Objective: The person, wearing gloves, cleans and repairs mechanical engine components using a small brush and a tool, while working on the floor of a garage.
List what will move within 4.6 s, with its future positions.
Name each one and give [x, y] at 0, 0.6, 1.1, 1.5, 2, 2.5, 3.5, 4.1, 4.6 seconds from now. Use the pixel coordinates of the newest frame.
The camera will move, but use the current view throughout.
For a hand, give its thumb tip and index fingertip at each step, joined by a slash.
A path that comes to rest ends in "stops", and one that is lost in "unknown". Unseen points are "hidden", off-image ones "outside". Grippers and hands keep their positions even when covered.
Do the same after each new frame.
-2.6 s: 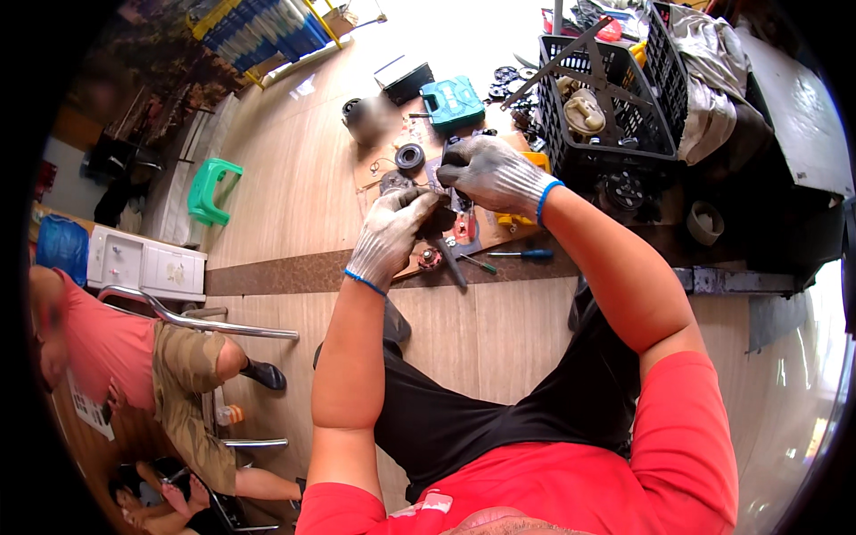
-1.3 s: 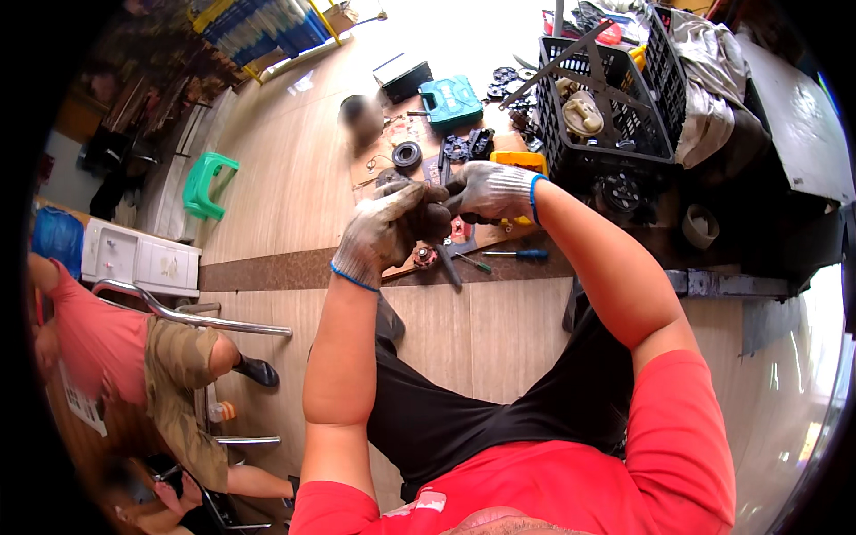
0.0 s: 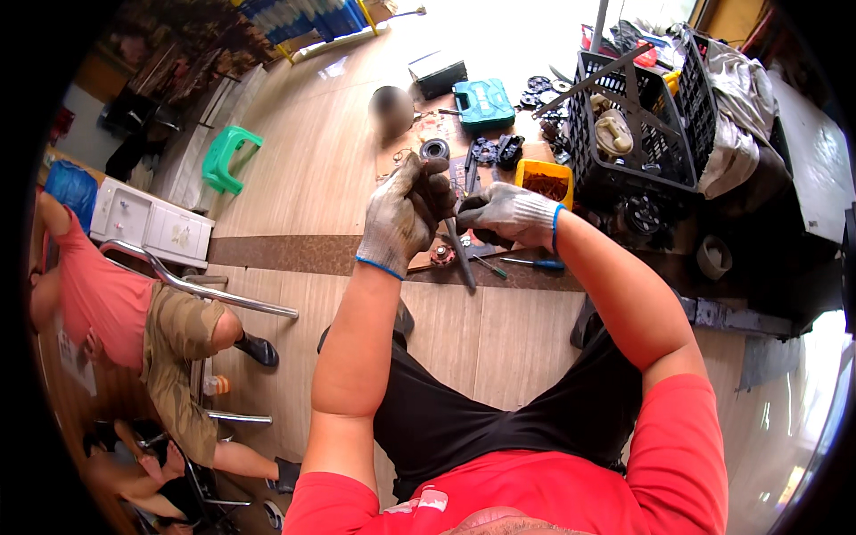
thin copper wire coil: [431, 181] [464, 196] [435, 173] [431, 184] [436, 168] [438, 176] [468, 198] [434, 182] [442, 198]
left hand: [411, 160]/[437, 166] [458, 184]/[472, 197] [414, 159]/[443, 162] [397, 158]/[432, 156] [422, 170]/[436, 147] [422, 164]/[436, 151] [464, 199]/[472, 202] [415, 164]/[430, 154] [435, 185]/[452, 184]
right hand: [458, 223]/[464, 232] [478, 185]/[479, 183] [455, 208]/[454, 216] [451, 220]/[450, 230] [452, 215]/[452, 226] [454, 219]/[456, 229] [482, 192]/[474, 187] [452, 216]/[453, 222] [471, 213]/[480, 222]

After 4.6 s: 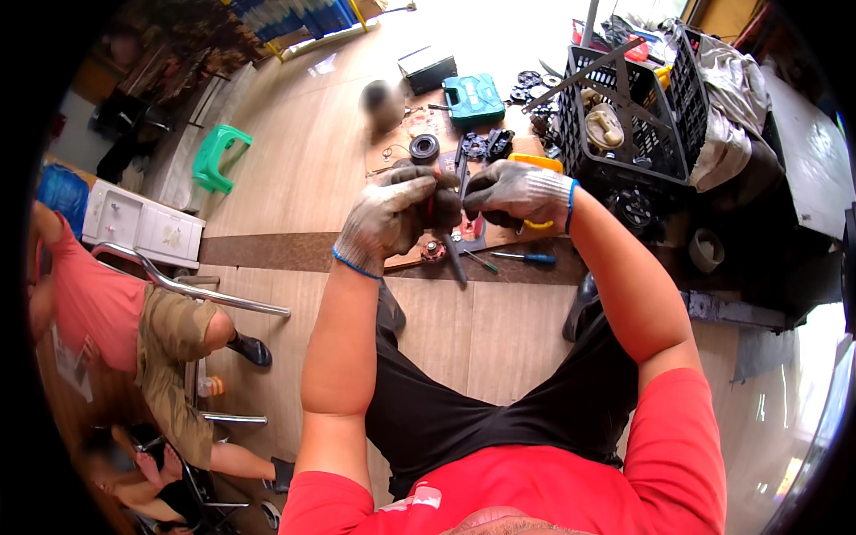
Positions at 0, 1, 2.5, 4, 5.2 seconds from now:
thin copper wire coil: [433, 191] [421, 174] [443, 164] [462, 191] [409, 186]
left hand: [426, 178]/[444, 177] [405, 156]/[421, 148] [437, 167]/[452, 162] [458, 195]/[467, 195] [386, 155]/[405, 153]
right hand: [463, 206]/[472, 215] [437, 208]/[435, 218] [458, 187]/[457, 184] [474, 184]/[468, 181] [443, 220]/[445, 224]

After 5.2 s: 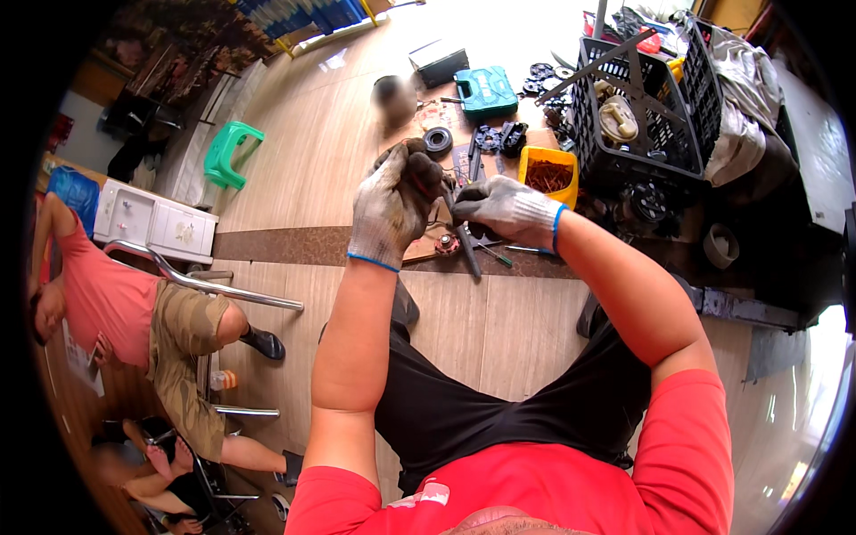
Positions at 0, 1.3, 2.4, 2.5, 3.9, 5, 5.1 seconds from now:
thin copper wire coil: [421, 179] [438, 171] [449, 155] [451, 157] [434, 177] [453, 173] [448, 170]
left hand: [398, 147]/[417, 146] [421, 151]/[433, 149] [436, 158]/[457, 159] [438, 161]/[458, 161] [407, 146]/[426, 143] [450, 178]/[456, 179] [444, 174]/[450, 173]
right hand: [456, 213]/[459, 218] [449, 212]/[448, 217] [471, 168]/[457, 161] [471, 171]/[458, 164] [454, 207]/[457, 219] [464, 171]/[466, 184] [458, 178]/[457, 191]

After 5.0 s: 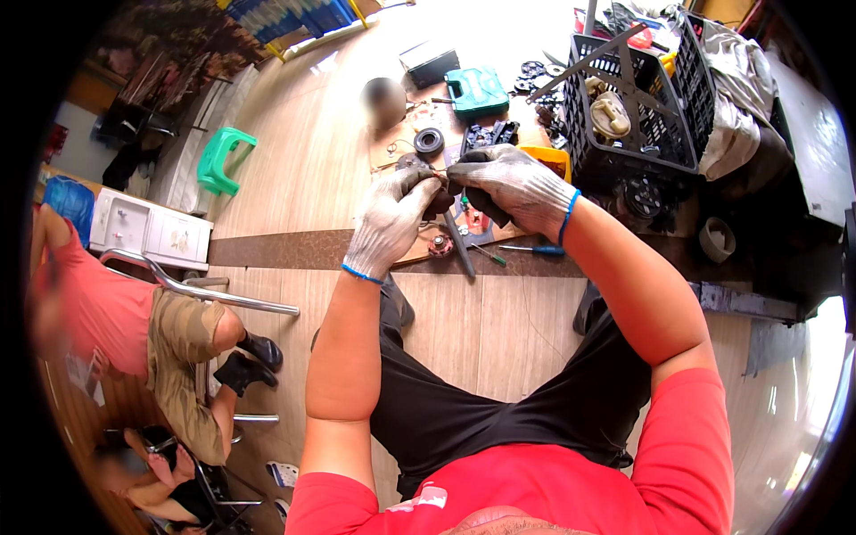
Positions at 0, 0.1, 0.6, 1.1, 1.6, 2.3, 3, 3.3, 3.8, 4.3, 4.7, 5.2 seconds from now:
thin copper wire coil: [439, 175] [434, 172] [421, 171] [399, 185] [405, 185] [444, 194] [430, 171] [422, 180] [400, 179] [385, 178] [401, 178] [411, 189]
left hand: [436, 181]/[443, 182] [430, 176]/[436, 176] [409, 160]/[422, 153] [373, 153]/[387, 146] [376, 155]/[391, 150] [437, 200]/[448, 197] [421, 160]/[433, 156] [401, 156]/[411, 152] [380, 148]/[394, 143] [353, 150]/[367, 145] [376, 151]/[392, 145] [389, 156]/[408, 153]
right hand: [450, 173]/[452, 186] [443, 180]/[442, 194] [434, 211]/[427, 215] [433, 224]/[437, 228] [439, 218]/[433, 228] [470, 189]/[459, 190] [451, 223]/[435, 213] [438, 203]/[433, 213] [442, 226]/[431, 236] [441, 216]/[433, 227] [442, 226]/[429, 227] [449, 214]/[448, 222]

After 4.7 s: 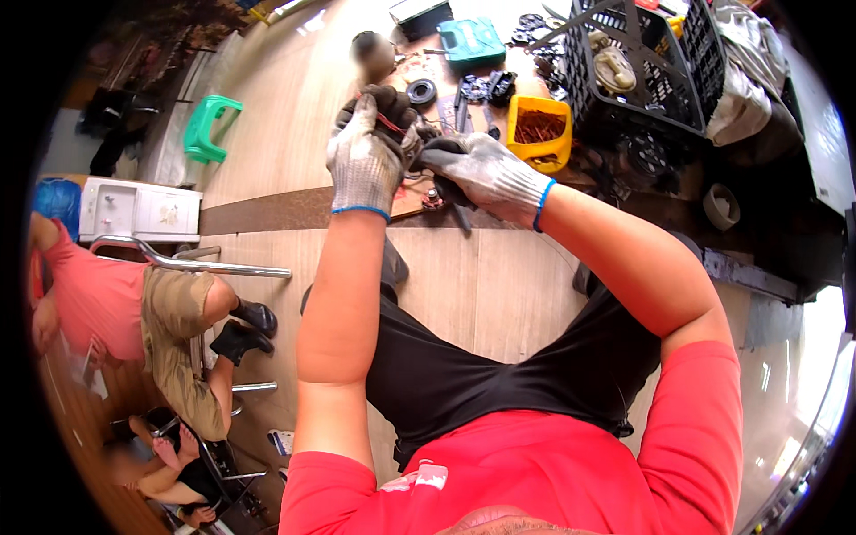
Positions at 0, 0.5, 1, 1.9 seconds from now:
thin copper wire coil: [389, 123] [400, 134] [444, 146] [400, 126]
left hand: [362, 97]/[378, 89] [375, 100]/[396, 95] [439, 146]/[448, 151] [381, 99]/[391, 91]
right hand: [434, 173]/[420, 175] [442, 161]/[441, 169] [471, 130]/[452, 129] [426, 164]/[423, 175]

